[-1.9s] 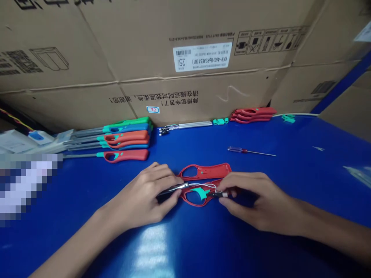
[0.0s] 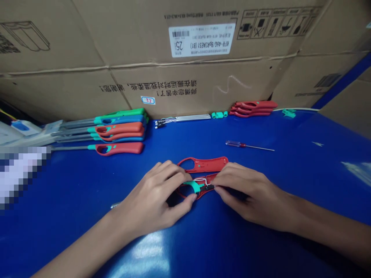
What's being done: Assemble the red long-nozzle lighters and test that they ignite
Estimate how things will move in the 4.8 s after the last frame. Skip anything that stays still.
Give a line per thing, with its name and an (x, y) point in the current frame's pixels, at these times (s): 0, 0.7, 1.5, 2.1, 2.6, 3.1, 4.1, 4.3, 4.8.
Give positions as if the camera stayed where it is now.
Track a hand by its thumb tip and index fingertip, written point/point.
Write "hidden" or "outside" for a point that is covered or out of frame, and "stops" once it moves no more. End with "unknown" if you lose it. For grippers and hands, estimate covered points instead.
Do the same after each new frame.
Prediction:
left hand: (192, 193)/(193, 185) (193, 195)/(194, 182) (196, 193)/(196, 184) (196, 193)/(202, 187) (194, 192)/(202, 184) (192, 194)/(200, 183) (194, 195)/(200, 187) stops

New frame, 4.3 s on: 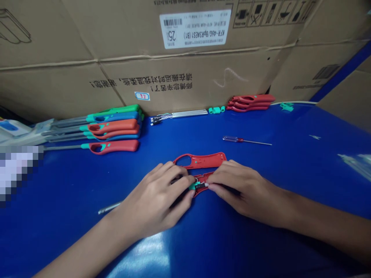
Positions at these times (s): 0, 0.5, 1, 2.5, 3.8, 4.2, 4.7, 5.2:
metal nozzle tube with wired igniter: (155, 192) (156, 192) (156, 192) (165, 198) (164, 203) stops
red lighter shell half with green trigger: (202, 182) (203, 182) (202, 183) (208, 201) (211, 212) (212, 214) stops
left hand: (191, 191)/(196, 183) (191, 193)/(195, 183) (189, 192)/(191, 185) (196, 208)/(201, 201) (193, 209)/(199, 206) (193, 211)/(198, 207) (193, 213)/(198, 204) (194, 210)/(193, 209)
right hand: (212, 187)/(207, 190) (213, 190)/(209, 192) (213, 190)/(209, 193) (217, 199)/(214, 202) (219, 205)/(222, 213) (222, 208)/(220, 215) (213, 199)/(216, 210) (213, 203)/(208, 216)

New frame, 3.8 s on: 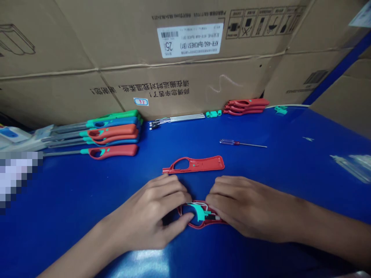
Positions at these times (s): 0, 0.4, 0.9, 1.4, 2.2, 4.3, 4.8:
red lighter shell half with green trigger: (209, 214) (209, 216) (210, 217) (210, 218) (214, 222) stops
left hand: (191, 211)/(197, 208) (191, 214)/(196, 209) (191, 216)/(195, 206) (192, 213)/(191, 212) (186, 209)/(192, 205) (181, 213)/(195, 215) (181, 217)/(192, 212)
right hand: (216, 208)/(220, 215) (219, 210)/(217, 218) (210, 201)/(213, 212) (210, 206)/(205, 218) (216, 196)/(208, 205) unknown

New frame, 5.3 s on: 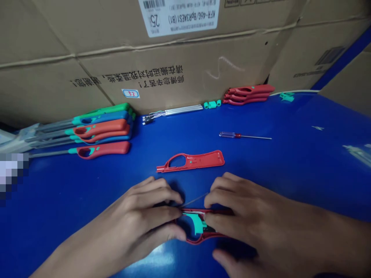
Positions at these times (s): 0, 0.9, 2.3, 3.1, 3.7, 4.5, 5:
metal nozzle tube with wired igniter: (159, 212) (151, 213) (155, 209) (154, 219) (153, 219) (153, 220) (150, 223)
red lighter shell half with green trigger: (212, 225) (209, 220) (209, 219) (209, 217) (209, 215) (209, 212) (207, 211)
left hand: (182, 232)/(186, 225) (164, 216)/(171, 217) (164, 211)/(170, 214) (173, 218)/(182, 221) (173, 216)/(184, 224) stops
right hand: (216, 250)/(215, 232) (213, 231)/(213, 226) (213, 229)/(210, 223) (213, 229)/(207, 221) (212, 225)/(210, 220) (213, 223)/(200, 212) (212, 220)/(200, 212)

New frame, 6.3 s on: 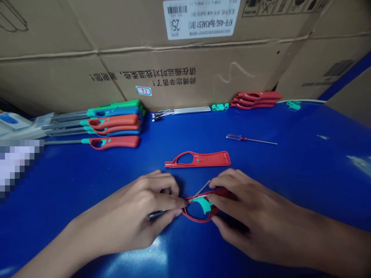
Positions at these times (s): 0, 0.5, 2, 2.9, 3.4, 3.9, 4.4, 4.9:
metal nozzle tube with wired igniter: (161, 211) (162, 210) (160, 199) (157, 194) (155, 193) (137, 202) (133, 205) (129, 208)
red lighter shell half with green trigger: (213, 204) (215, 204) (211, 194) (205, 194) (207, 191) (200, 197) (195, 202) (198, 198)
clear gas tank with valve: (361, 165) (361, 165) (361, 165) (361, 165) (361, 165) (302, 168) (229, 171) (234, 190)
left hand: (183, 208)/(193, 214) (181, 209)/(192, 215) (178, 198)/(193, 192) (169, 193)/(178, 194) (187, 202)/(191, 186) (182, 205)/(188, 193) (169, 207)/(173, 201) (185, 203)/(190, 191)
right hand: (218, 214)/(207, 206) (218, 215)/(208, 208) (218, 189)/(211, 195) (216, 190)/(211, 195) (222, 183)/(215, 183) unknown

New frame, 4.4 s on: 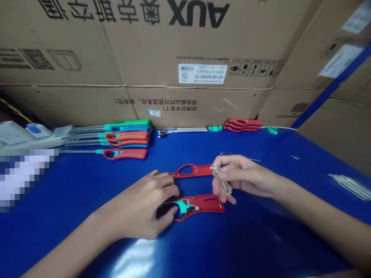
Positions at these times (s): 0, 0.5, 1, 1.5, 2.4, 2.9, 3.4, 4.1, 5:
metal nozzle tube with wired igniter: (147, 203) (144, 206) (143, 206) (144, 206) (139, 205) (139, 205) (138, 206) (135, 207) (135, 207)
red lighter shell half with green trigger: (196, 205) (198, 201) (199, 202) (199, 202) (204, 201) (205, 201) (205, 200) (197, 202) (197, 202)
clear gas tank with valve: (222, 180) (224, 193) (232, 187) (232, 184) (229, 200) (231, 199) (231, 198) (214, 178) (208, 191)
left hand: (175, 208)/(178, 204) (189, 203)/(192, 196) (187, 201)/(192, 196) (188, 201)/(192, 195) (200, 212)/(218, 186) (197, 214)/(218, 192) (196, 212)/(218, 193) (189, 184)/(188, 182) (195, 194)/(200, 194)
right hand: (219, 176)/(219, 175) (216, 187)/(220, 204) (220, 176)/(226, 195) (220, 173)/(227, 191) (217, 188)/(224, 209) (217, 185)/(224, 207) (218, 186)/(224, 207) (208, 191)/(206, 180) (202, 200)/(197, 198)

